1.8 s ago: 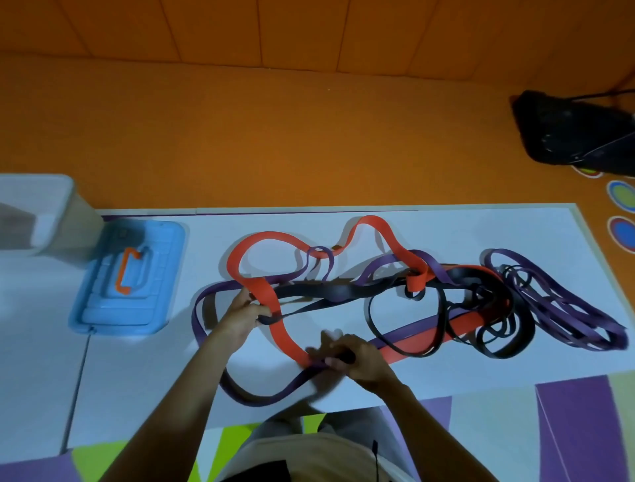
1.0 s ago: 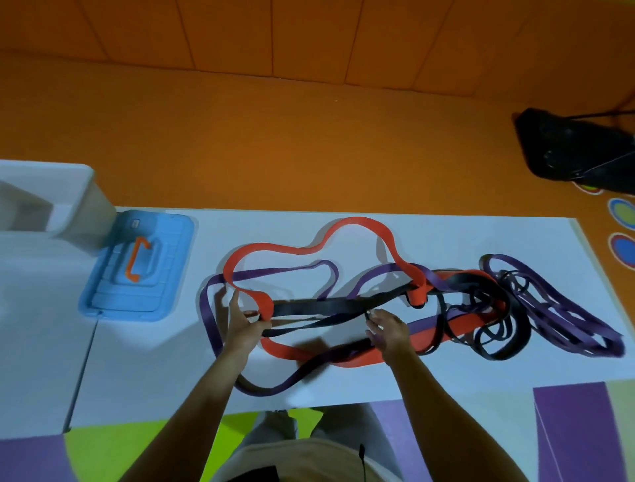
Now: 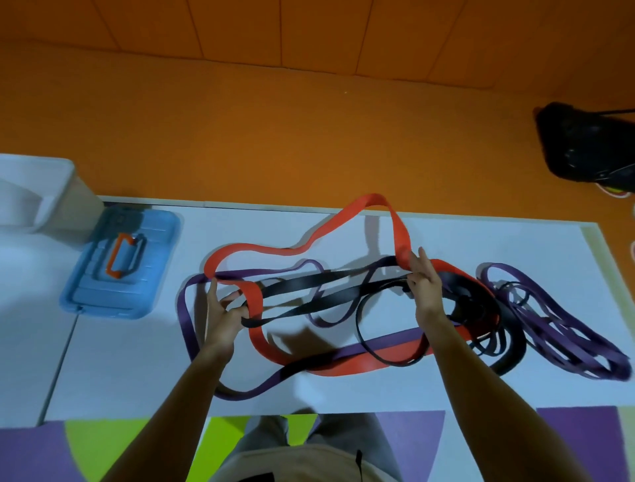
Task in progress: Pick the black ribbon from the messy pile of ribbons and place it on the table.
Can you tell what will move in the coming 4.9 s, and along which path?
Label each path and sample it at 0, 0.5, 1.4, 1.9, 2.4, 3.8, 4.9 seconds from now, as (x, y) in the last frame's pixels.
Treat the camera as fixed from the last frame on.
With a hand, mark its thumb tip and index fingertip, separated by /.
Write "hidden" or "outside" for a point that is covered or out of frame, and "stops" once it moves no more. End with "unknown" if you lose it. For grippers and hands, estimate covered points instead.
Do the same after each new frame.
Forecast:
wide black ribbon: (357, 291) (363, 289) (359, 291) (349, 292) (340, 289) (342, 284) (321, 284)
red ribbon: (254, 298) (255, 297) (256, 296) (252, 296) (257, 284) (296, 281) (286, 295)
thin black ribbon: (412, 323) (413, 324) (427, 328) (426, 320) stops
left hand: (254, 309)/(217, 276) (258, 308)/(220, 276) (249, 302)/(219, 269) (250, 302)/(226, 286) (256, 308)/(259, 275) (266, 259)/(268, 256) (250, 311)/(251, 315)
right hand: (415, 276)/(418, 254) (400, 302)/(409, 291) (417, 280)/(416, 287) (376, 316)/(362, 302) (247, 297)/(261, 291) (301, 278)/(308, 272) (317, 232)/(314, 231)

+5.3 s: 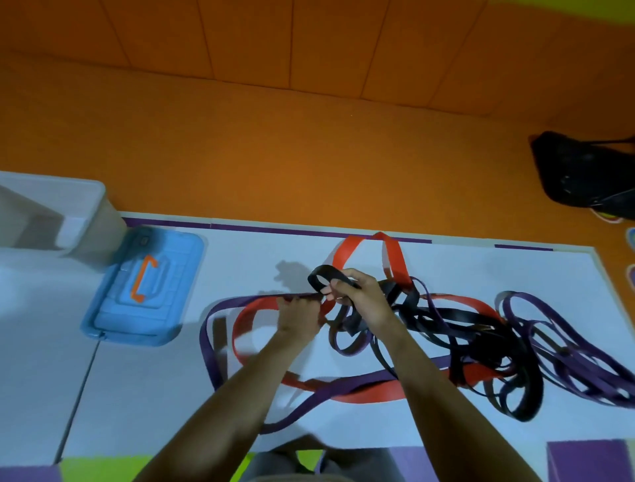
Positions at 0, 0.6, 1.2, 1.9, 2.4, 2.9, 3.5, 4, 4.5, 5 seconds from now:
wide black ribbon: (389, 291) (363, 311) (370, 296) (384, 295) (392, 295) (378, 312) (401, 295) (415, 294) (430, 313) (446, 285)
red ribbon: (327, 305) (321, 301) (336, 321) (359, 311) (325, 298) (330, 293) (357, 294) stops
left hand: (323, 314)/(320, 303) (317, 322)/(301, 316) (294, 346)/(303, 347) (340, 323)/(350, 318) (240, 295)/(239, 287) (342, 305)/(322, 273) (339, 249)/(338, 252) (371, 279)/(363, 281) (415, 304)/(408, 304) (414, 277)/(414, 279)
right hand: (334, 282)/(331, 280) (348, 265)/(348, 268) (367, 241)/(374, 242) (387, 245)/(394, 246) (411, 253)/(409, 251) (371, 238)/(357, 228) (395, 323)/(407, 311) (422, 298)/(424, 273) (486, 339)/(486, 317) (517, 296)/(507, 284)

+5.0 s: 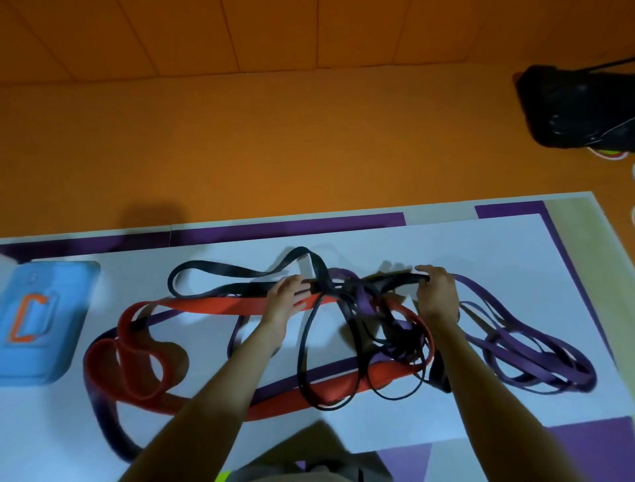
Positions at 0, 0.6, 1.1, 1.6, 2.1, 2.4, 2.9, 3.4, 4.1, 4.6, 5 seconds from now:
wide black ribbon: (332, 285) (344, 296) (344, 296) (344, 296) (344, 296) (344, 296) (344, 296) (344, 296) (344, 296) (344, 296) (336, 295)
red ribbon: (243, 306) (243, 306) (243, 306) (243, 306) (243, 306) (257, 303) (260, 314) (254, 311) (263, 309) (266, 312) (269, 309)
thin black ribbon: (367, 343) (369, 353) (371, 373) (377, 370) (377, 368) (367, 354) (367, 358) (367, 362) (379, 367) (369, 359) (369, 360)
left hand: (301, 280)/(305, 281) (326, 358)/(326, 352) (341, 381)/(321, 351) (328, 424)/(313, 375) (317, 422)/(310, 416) (332, 434)/(322, 416) (349, 446)/(320, 424) (332, 436)/(311, 448) (343, 359)/(331, 355) (352, 364)/(344, 360) (359, 327)/(342, 308)
right hand: (427, 283)/(419, 270) (379, 381)/(387, 361) (406, 389)/(415, 391) (414, 395)/(420, 404) (389, 381)/(392, 382) (383, 361)/(371, 353) unknown

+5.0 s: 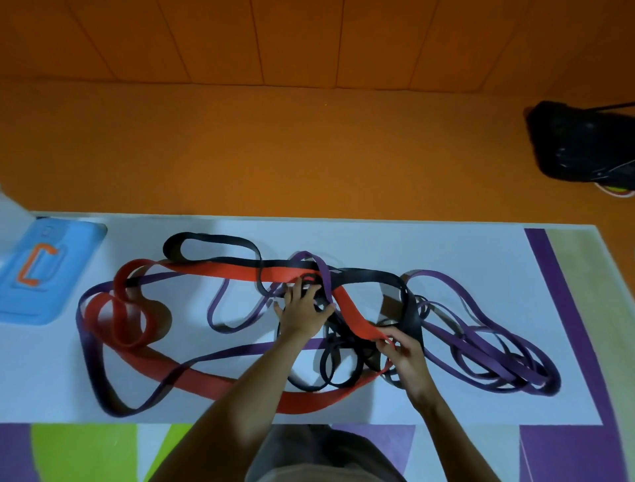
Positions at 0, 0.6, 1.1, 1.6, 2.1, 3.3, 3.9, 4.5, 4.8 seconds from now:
wide black ribbon: (313, 270) (300, 265) (299, 264) (295, 264) (299, 265) (339, 308) (334, 309) (304, 300) (301, 262)
red ribbon: (248, 272) (260, 275) (251, 272) stops
thin black ribbon: (339, 340) (326, 343) stops
left hand: (331, 303)/(319, 286) (302, 319)/(284, 310) (287, 310)/(272, 315) (228, 296)/(203, 295) (186, 316)/(193, 329) (316, 335)/(321, 325) (253, 324)/(259, 321) (205, 279)/(213, 275) (250, 313)/(240, 290)
right hand: (376, 340)/(368, 334) (378, 327)/(386, 341) (384, 283)/(391, 268) (379, 266)/(386, 267) (379, 244)/(389, 235) (424, 310)/(409, 313) (449, 279)/(419, 283) (369, 284)/(364, 282) (324, 309)/(326, 306)

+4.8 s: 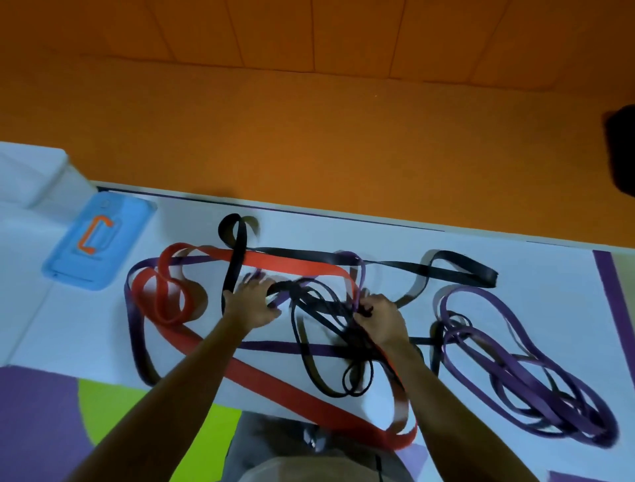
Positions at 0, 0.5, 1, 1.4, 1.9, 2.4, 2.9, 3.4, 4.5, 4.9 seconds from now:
wide black ribbon: (332, 259) (332, 259) (332, 259) (332, 259) (332, 259) (332, 259) (332, 259) (332, 259) (328, 274) (341, 260)
long purple ribbon: (276, 347) (280, 346) (281, 348) (283, 351) (284, 350) (293, 349) stops
thin black ribbon: (342, 338) (338, 334) (340, 333) (344, 330) (356, 305) (354, 296) (359, 282) (313, 348) (338, 349) (338, 349)
left hand: (282, 308)/(274, 283) (296, 302)/(294, 289) (311, 308)/(303, 297) (314, 298)/(309, 298) (334, 287)/(320, 278) (310, 259)/(292, 254) (341, 270)/(336, 266) (292, 316)/(289, 308) (258, 253)/(261, 242) (276, 223)/(274, 217)
right hand: (357, 315)/(359, 311) (368, 316)/(374, 312) (384, 307)/(383, 304) (380, 328)/(379, 321) (389, 333)/(386, 322) (404, 316)/(397, 317) (348, 298)/(350, 269) (334, 361)/(327, 351) (395, 297)/(399, 278) (390, 296)/(388, 283)

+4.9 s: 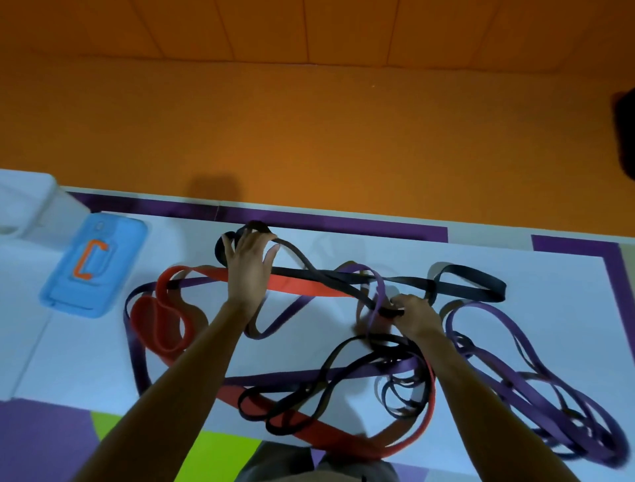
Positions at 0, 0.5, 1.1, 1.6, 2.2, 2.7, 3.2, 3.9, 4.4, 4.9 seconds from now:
wide black ribbon: (342, 283) (345, 279) (413, 291) (447, 250) (578, 297) outside (597, 343) (324, 299) (119, 298) outside
long purple ribbon: (293, 377) (293, 377) (344, 298) (333, 319) (292, 363) stops
left hand: (274, 249)/(271, 242) (286, 273)/(289, 276) (338, 283)/(334, 283) (401, 309)/(379, 231) (593, 253)/(574, 250) (634, 307)/(615, 306) (620, 330)/(560, 312) (342, 320)/(341, 313) (133, 340)/(134, 325) (17, 346)/(16, 345)
right hand: (394, 316)/(391, 301) (389, 306)/(386, 280) (450, 285)/(463, 285) (482, 257)/(494, 249) (575, 308)/(584, 293) outside (566, 343)/(570, 324) (317, 260)/(321, 245) (109, 279)/(130, 266) (108, 307)/(113, 307)

